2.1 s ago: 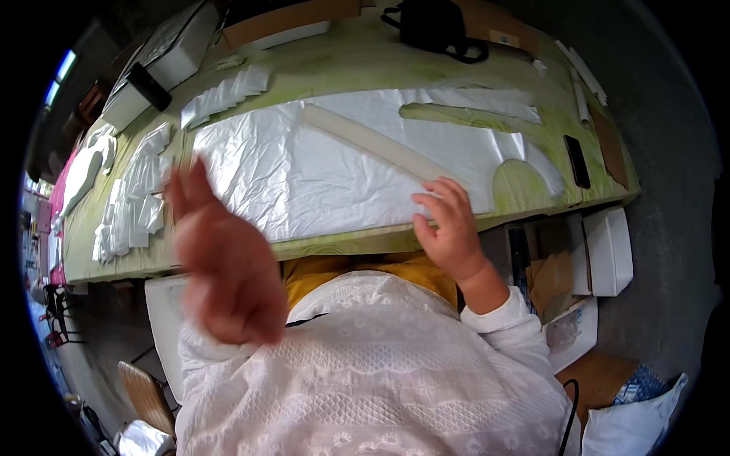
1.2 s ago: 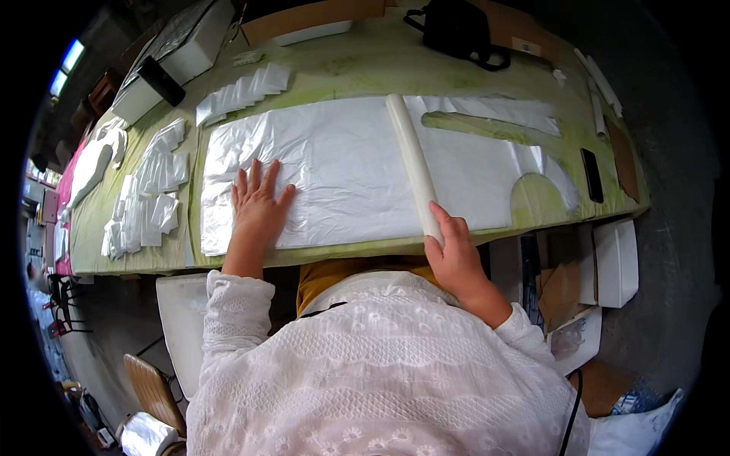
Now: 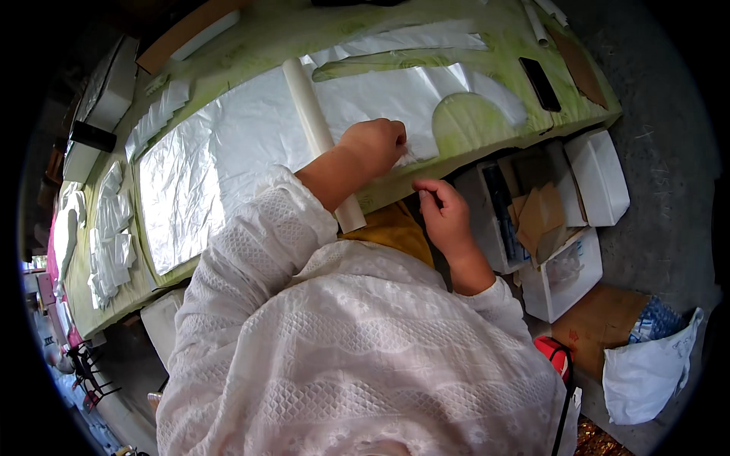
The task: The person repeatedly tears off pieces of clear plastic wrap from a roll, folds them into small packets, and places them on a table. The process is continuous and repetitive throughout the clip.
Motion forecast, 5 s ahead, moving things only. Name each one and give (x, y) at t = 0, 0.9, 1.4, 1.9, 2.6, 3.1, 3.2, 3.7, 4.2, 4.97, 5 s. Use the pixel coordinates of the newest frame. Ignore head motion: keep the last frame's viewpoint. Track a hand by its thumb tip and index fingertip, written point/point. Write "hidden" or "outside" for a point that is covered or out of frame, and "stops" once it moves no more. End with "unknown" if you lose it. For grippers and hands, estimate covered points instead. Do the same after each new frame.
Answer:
white rolling tube: (322, 141) (322, 141) (322, 141) (322, 141) (314, 144) (288, 159) (283, 161) (281, 161) (265, 166) (166, 206) (166, 205)
thin translucent plastic sheet: (299, 139) (319, 137) (292, 126) (250, 156) (245, 162) (235, 168) (235, 168) (228, 173) (219, 168) (172, 189) (172, 188)
left hand: (400, 153)/(396, 143) (379, 111)/(380, 114) (347, 60)/(342, 58) (215, 149)/(194, 128) (302, 166)/(294, 133) (298, 181)/(295, 156) (288, 184)/(287, 159) (288, 191)/(280, 165) (281, 161)/(291, 149) (170, 212)/(156, 192) (165, 211)/(149, 192)
right hand: (422, 192)/(416, 184) (401, 100)/(407, 68) (389, 105)/(391, 76) (404, 100)/(404, 80) (318, 198)/(305, 178) (315, 144)/(307, 117) (312, 128)/(309, 97) (248, 191)/(239, 168) (237, 207)/(231, 197) (320, 243)/(309, 240) (323, 241)/(312, 237)

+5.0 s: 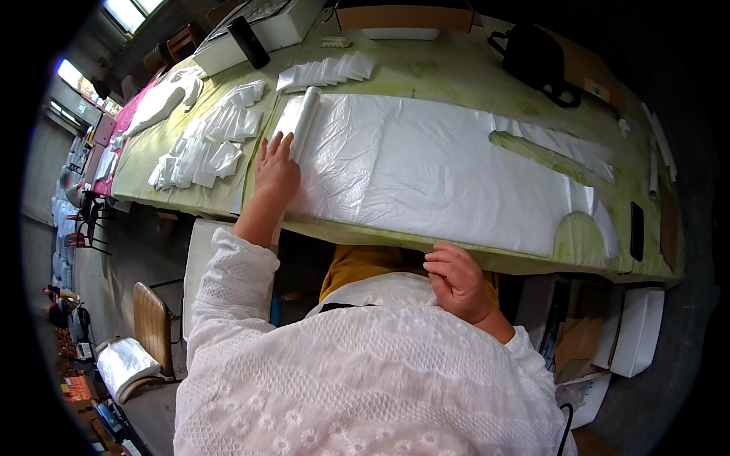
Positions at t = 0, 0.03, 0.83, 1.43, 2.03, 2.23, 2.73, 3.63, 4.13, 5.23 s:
white rolling tube: (290, 150) (290, 150) (349, 154) (413, 177) (448, 211) (467, 254) (473, 179) (503, 166) stops
thin translucent plastic sheet: (292, 139) (292, 139) (346, 136) (407, 135) (427, 149) (411, 139) (400, 199) (423, 204) (426, 202) (428, 188)
left hand: (297, 160)/(293, 133) (292, 155)/(286, 129) (351, 129)/(338, 114) (417, 126)/(397, 105) (412, 108)/(418, 108) (396, 104)/(394, 96) (424, 175)/(424, 161) (451, 193)/(447, 157) (393, 236)/(427, 213) (440, 221)/(437, 176)
right hand: (432, 274)/(428, 266) (435, 273)/(432, 266) (401, 262)/(401, 229) (415, 251)/(426, 222) (469, 288)/(464, 268) (495, 340)/(491, 314) (510, 248)/(515, 220) (401, 268)/(399, 276) (435, 280)/(435, 272) (440, 191)/(446, 186)

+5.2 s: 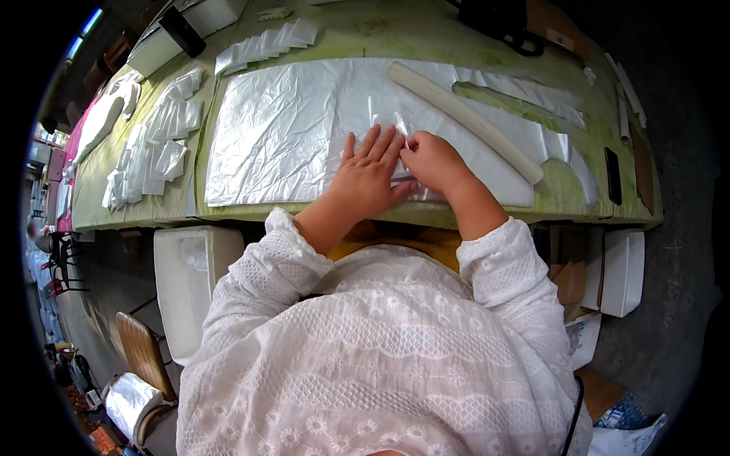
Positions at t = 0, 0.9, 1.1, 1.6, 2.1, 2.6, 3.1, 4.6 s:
thin translucent plastic sheet: (390, 150) (404, 167) (406, 151) (407, 155) (399, 176) (304, 187) (176, 159) hidden
thin translucent plastic sheet: (354, 120) (354, 120) (354, 120) (354, 120) (354, 120) (354, 120) (354, 120) (443, 147)
left hand: (409, 184)/(399, 137) (393, 173)/(383, 169) (391, 166)/(383, 162) (398, 169)/(408, 137) (380, 236)/(369, 223) (294, 201)/(269, 167) (186, 155)/(185, 140) (496, 191)/(493, 178)
right hand: (404, 152)/(409, 146) (423, 178)/(426, 170) (420, 162)/(428, 166) (422, 162)/(423, 141) (405, 183)/(409, 160) (399, 212)/(396, 197) (403, 211)/(399, 202) (531, 216)/(525, 208)

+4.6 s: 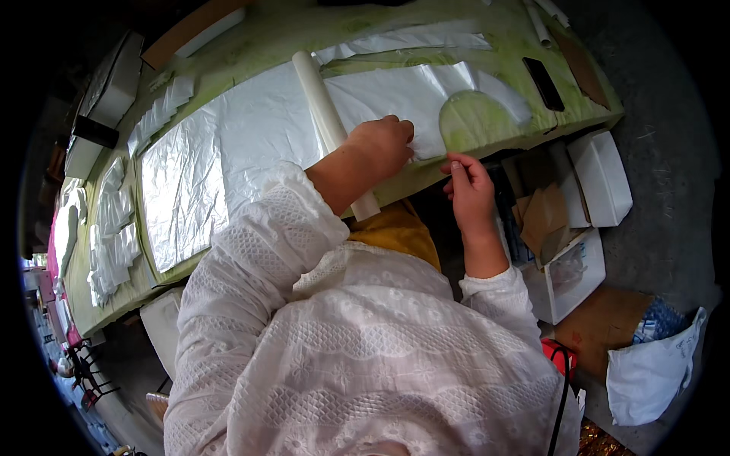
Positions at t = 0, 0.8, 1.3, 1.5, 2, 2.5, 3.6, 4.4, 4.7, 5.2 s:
white rolling tube: (332, 132) (332, 132) (332, 132) (332, 132) (324, 137) (294, 157) (199, 182) (189, 190) (271, 170) (319, 178)
thin translucent plastic sheet: (303, 139) (307, 130) (244, 155) (237, 161) (233, 162) (223, 173) (189, 181) (185, 178) (258, 142) (265, 119)
left hand: (406, 152)/(401, 139) (365, 80)/(349, 72) (216, 154)/(193, 133) (279, 159)/(273, 125) (297, 164)/(302, 132) (279, 189)/(277, 165) (214, 206)/(200, 176) (171, 180)/(155, 161) (237, 147)/(217, 129) (243, 113)/(230, 98)
right hand: (454, 162)/(446, 156) (376, 124)/(362, 91) (430, 109)/(446, 82) (410, 135)/(409, 113) (309, 216)/(294, 201) (302, 114)/(307, 85) (291, 255)/(279, 253) (295, 253)/(280, 240) (266, 237)/(277, 199) (343, 256)/(339, 231)

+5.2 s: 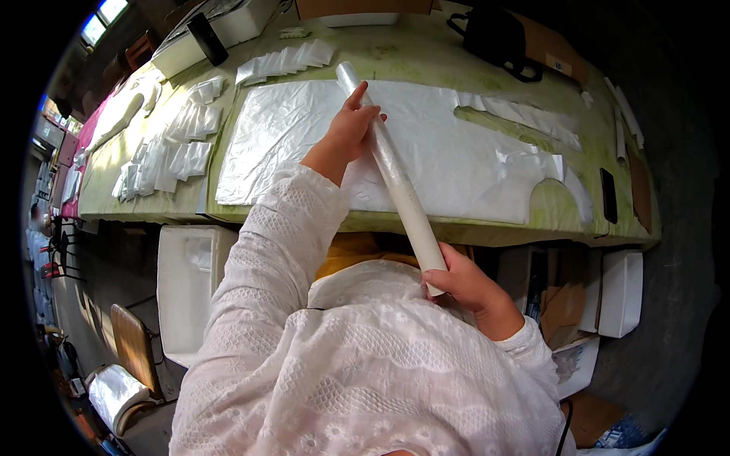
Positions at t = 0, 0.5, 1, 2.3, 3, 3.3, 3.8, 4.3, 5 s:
white rolling tube: (404, 198) (471, 241) (451, 157) (449, 144) stops
thin translucent plastic sheet: (371, 122) (380, 124) (360, 178) (378, 189) (383, 156) (382, 159) (385, 210) (392, 172) (387, 165)
left hand: (374, 108)/(363, 87) (351, 98)/(351, 87) (370, 126)/(378, 125) (357, 187)/(378, 168) (372, 186)/(363, 189) (390, 195)/(384, 158) (376, 234)/(387, 190) (375, 182)/(370, 181) (377, 173)/(371, 155)
right hand: (422, 273)/(418, 251) (503, 323)/(494, 300) (488, 242)/(493, 211) (393, 226)/(383, 214) (394, 172)/(400, 179) (394, 170)/(400, 170) (405, 224)/(406, 209) (407, 185)/(412, 188) (394, 187)/(398, 156)

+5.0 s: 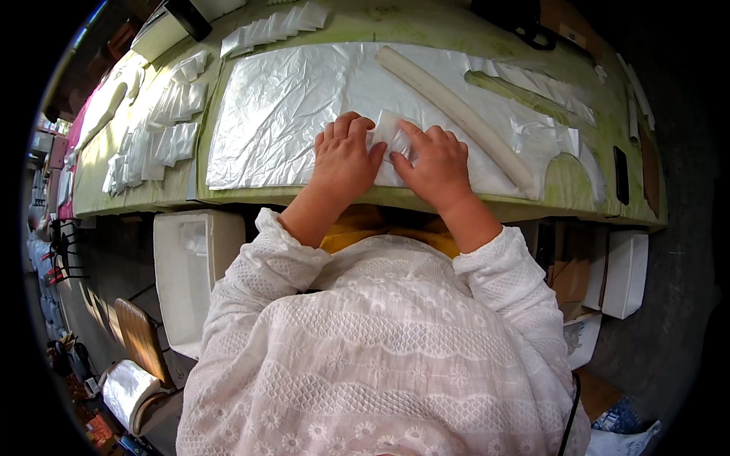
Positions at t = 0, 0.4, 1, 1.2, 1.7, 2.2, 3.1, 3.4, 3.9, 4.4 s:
white rolling tube: (460, 111) (460, 111) (460, 111) (460, 111) (460, 111) (453, 109) (444, 138) (449, 92) (449, 92) (436, 141)
thin translucent plastic sheet: (391, 135) (393, 146) (369, 212) (380, 208) (173, 149) (168, 147) hidden hidden hidden hidden
thin translucent plastic sheet: (356, 105) (356, 105) (356, 105) (356, 105) (356, 105) (356, 105) (412, 120) (415, 119) (337, 117) (335, 114)
left hand: (380, 143)/(373, 124) (387, 159)/(392, 127) (369, 201)/(381, 198) (363, 208)/(351, 184) (178, 136)/(185, 125) (184, 133)/(181, 124) (446, 191)/(454, 155) (444, 124)/(430, 87) (257, 90)/(243, 78) (412, 159)/(423, 118)
right hand: (399, 157)/(403, 124) (401, 143)/(406, 120) (381, 219)/(377, 183) (388, 209)/(393, 175) (387, 217)/(384, 203) (493, 175)/(494, 144) (508, 143)/(528, 118) (430, 176)/(435, 131) (448, 218)/(445, 207) (422, 228)/(420, 211)

